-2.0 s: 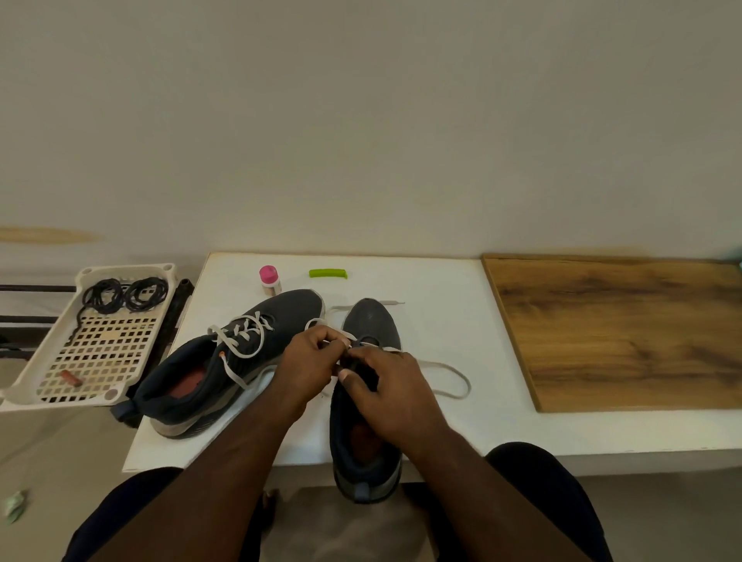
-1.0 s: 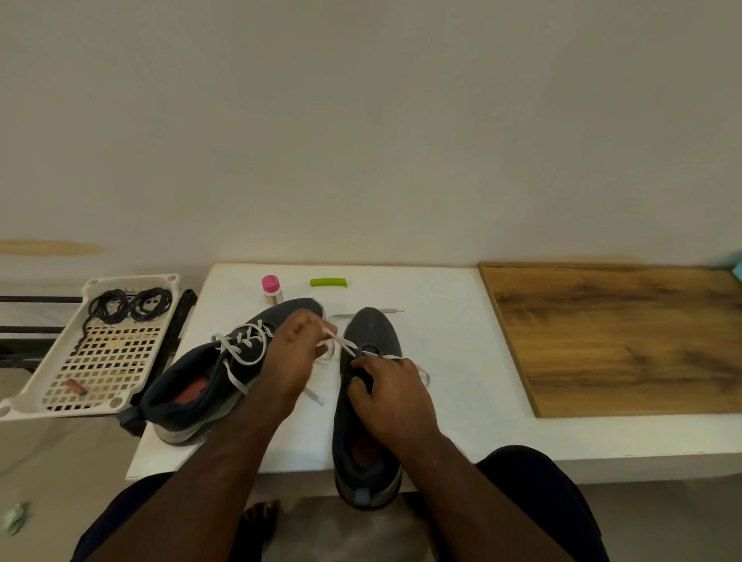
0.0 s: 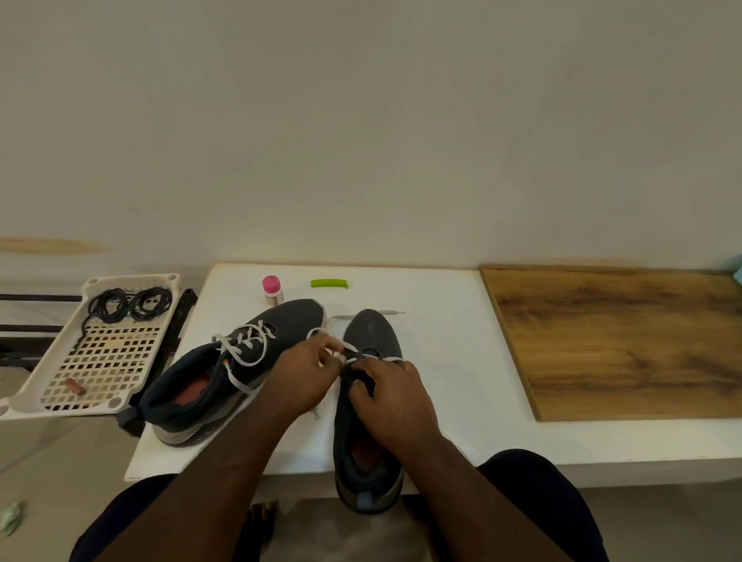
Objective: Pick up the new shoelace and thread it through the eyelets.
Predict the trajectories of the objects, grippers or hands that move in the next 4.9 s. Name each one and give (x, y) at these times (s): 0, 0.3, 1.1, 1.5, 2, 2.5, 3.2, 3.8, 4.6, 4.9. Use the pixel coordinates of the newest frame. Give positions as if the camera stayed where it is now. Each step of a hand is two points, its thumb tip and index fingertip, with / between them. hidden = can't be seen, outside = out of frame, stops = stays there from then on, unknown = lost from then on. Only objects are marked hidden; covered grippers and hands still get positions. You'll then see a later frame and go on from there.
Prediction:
white shoelace: (342, 352) (330, 345) (348, 357) (353, 353) (344, 357) (332, 346) (361, 356) (354, 364) stops
left hand: (339, 357)/(342, 357) (309, 324)/(312, 340) (350, 355)/(356, 352) (347, 353)/(351, 362) (333, 346)/(341, 342) (313, 321)/(312, 292) (365, 353)/(371, 355) (361, 360)/(365, 366) stops
right hand: (357, 377)/(349, 366) (359, 379)/(351, 361) (356, 378)/(349, 372) (384, 341)/(381, 338) (402, 316)/(401, 311) (363, 287)/(351, 284) (368, 378)/(385, 377) (384, 372)/(379, 368) (387, 365)/(380, 367) (387, 364)/(380, 367)

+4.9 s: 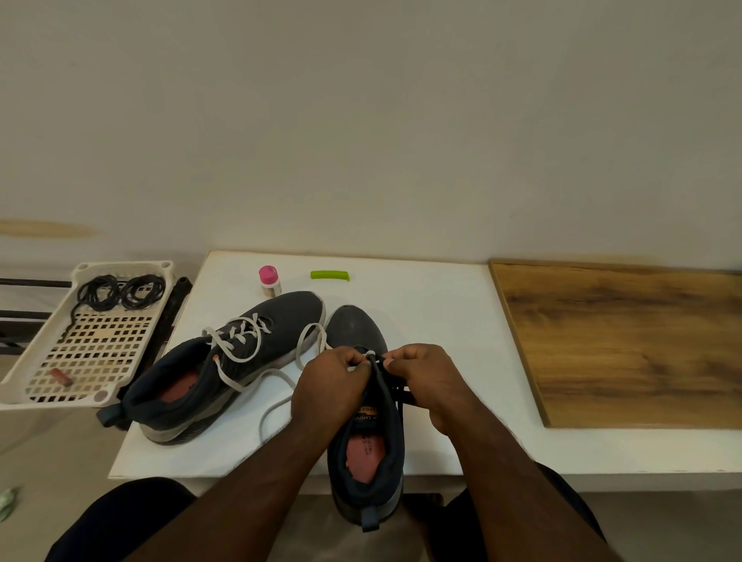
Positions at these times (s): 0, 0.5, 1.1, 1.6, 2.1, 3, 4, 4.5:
white shoelace: (359, 362) (362, 364) (360, 359) (353, 356) (341, 354) (345, 355) (377, 353) (381, 348)
left hand: (365, 356)/(370, 367) (369, 360)/(376, 371) (365, 372)/(376, 349) (354, 407)/(379, 372) (359, 408)/(385, 378) stops
right hand: (388, 363)/(380, 366) (384, 360)/(379, 363) (381, 358)/(379, 356) (397, 344)/(391, 347) (404, 324)/(398, 328) (387, 326)/(386, 336) (403, 313)/(401, 321) (389, 327)/(388, 321)

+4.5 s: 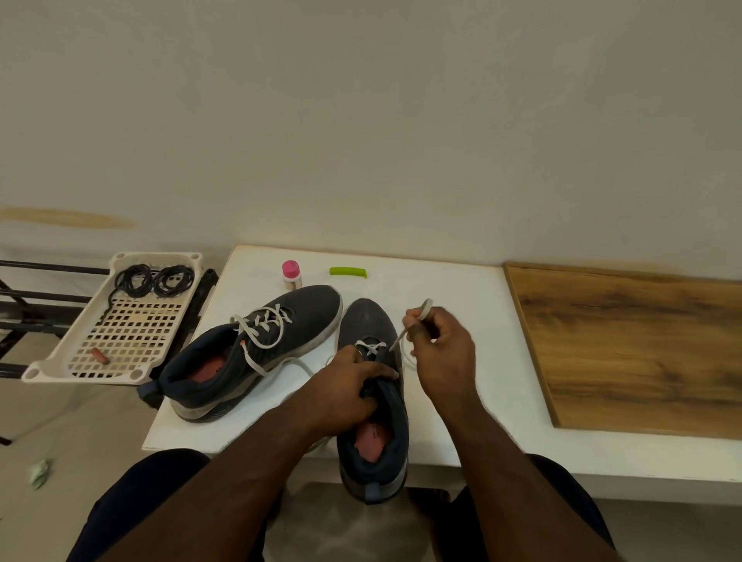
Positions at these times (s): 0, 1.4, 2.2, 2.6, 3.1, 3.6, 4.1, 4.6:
white shoelace: (398, 341) (405, 360) (409, 367) (374, 344) (368, 349) (362, 353) stops
left hand: (376, 398)/(398, 371) (393, 347)/(393, 353) (391, 351)/(394, 347) (380, 371)/(363, 355) (355, 360)/(357, 365) (355, 361)/(358, 360) (353, 349)/(354, 359) (345, 349)/(356, 356)
right hand: (405, 321)/(404, 316) (405, 319)/(398, 307) (418, 319)/(417, 308) (390, 339)/(385, 346) (377, 355)/(374, 350) (370, 358)/(370, 353) stops

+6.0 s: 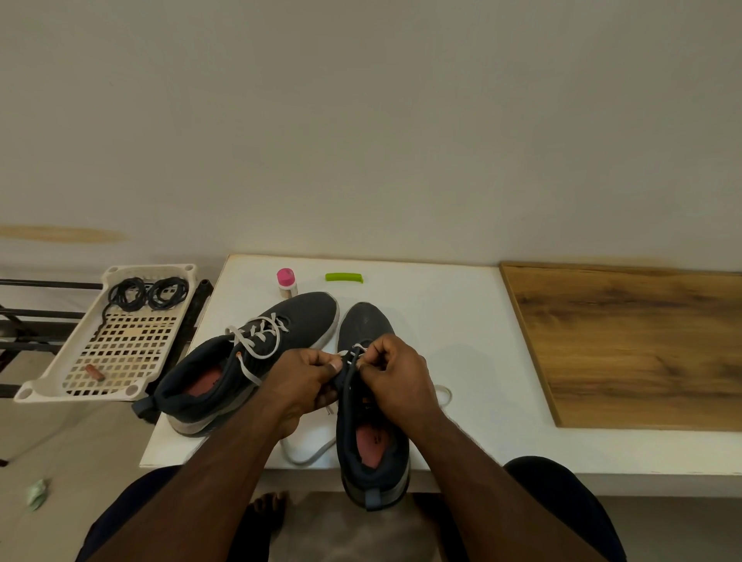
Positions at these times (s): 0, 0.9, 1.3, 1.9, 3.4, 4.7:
white shoelace: (354, 356) (357, 351) (364, 358) (361, 364) (334, 357) (378, 349)
left hand: (337, 364)/(346, 370) (346, 363)/(351, 366) (346, 365)/(352, 364) (341, 371)/(344, 373) (315, 337)/(321, 357) (359, 365)/(363, 356)
right hand: (366, 363)/(366, 363) (370, 353)/(367, 349) (345, 408)/(344, 364) (340, 407)/(345, 373) (342, 406)/(346, 368) (410, 321)/(409, 296)

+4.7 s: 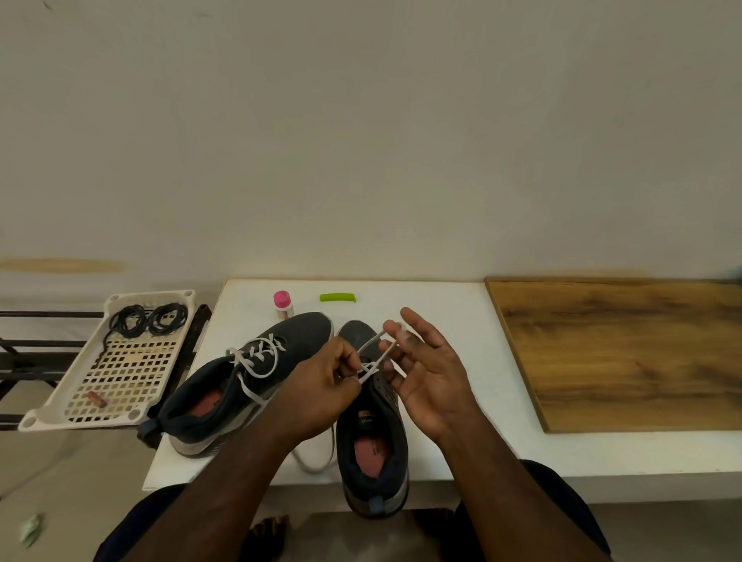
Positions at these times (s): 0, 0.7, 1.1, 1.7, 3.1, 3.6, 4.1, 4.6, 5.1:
white shoelace: (371, 363) (361, 358) (356, 369) (364, 370) (366, 374) (370, 375) (368, 377) (385, 369) (382, 363)
left hand: (354, 379)/(357, 370) (351, 351)/(355, 335) (343, 345)/(352, 337) (365, 369)/(367, 372) (372, 381)/(377, 389) (368, 378)/(377, 383) (390, 392)/(386, 371) stops
right hand: (399, 336)/(397, 313) (344, 395)/(321, 390) (397, 367)/(392, 356) (382, 382)/(382, 394) (395, 378)/(383, 386) (386, 379)/(379, 384) (391, 373)/(389, 378) (382, 376)/(384, 390) (382, 367)/(379, 370)

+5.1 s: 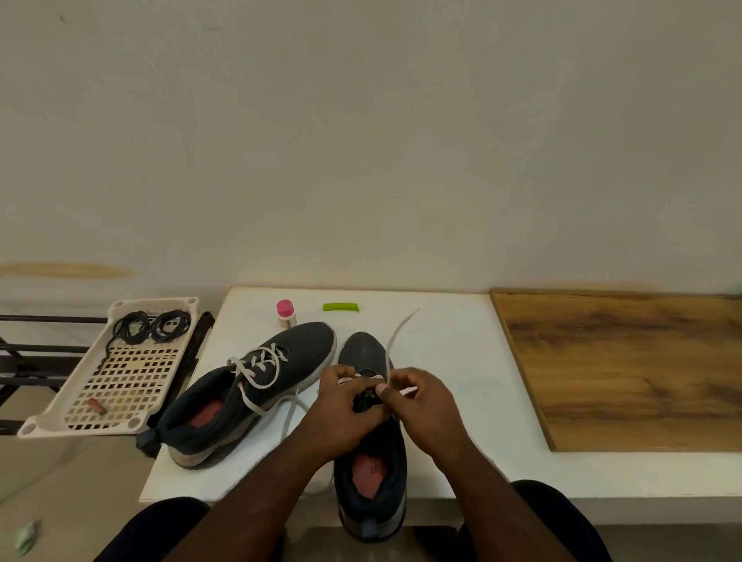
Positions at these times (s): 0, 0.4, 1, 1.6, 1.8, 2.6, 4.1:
white shoelace: (385, 375) (390, 383) (376, 388) (390, 382) (384, 382) (372, 381) (374, 384)
left hand: (388, 406)/(387, 380) (388, 407)/(382, 377) (386, 408)/(380, 374) (387, 408)/(379, 375) (385, 408)/(379, 375) (361, 353)/(376, 369) (370, 410)/(356, 394)
right hand: (384, 380)/(381, 383) (399, 368)/(397, 369) (381, 388)/(380, 391) (392, 369)/(404, 352) (387, 376)/(391, 359) (385, 364)/(375, 354) (396, 387)/(387, 389)

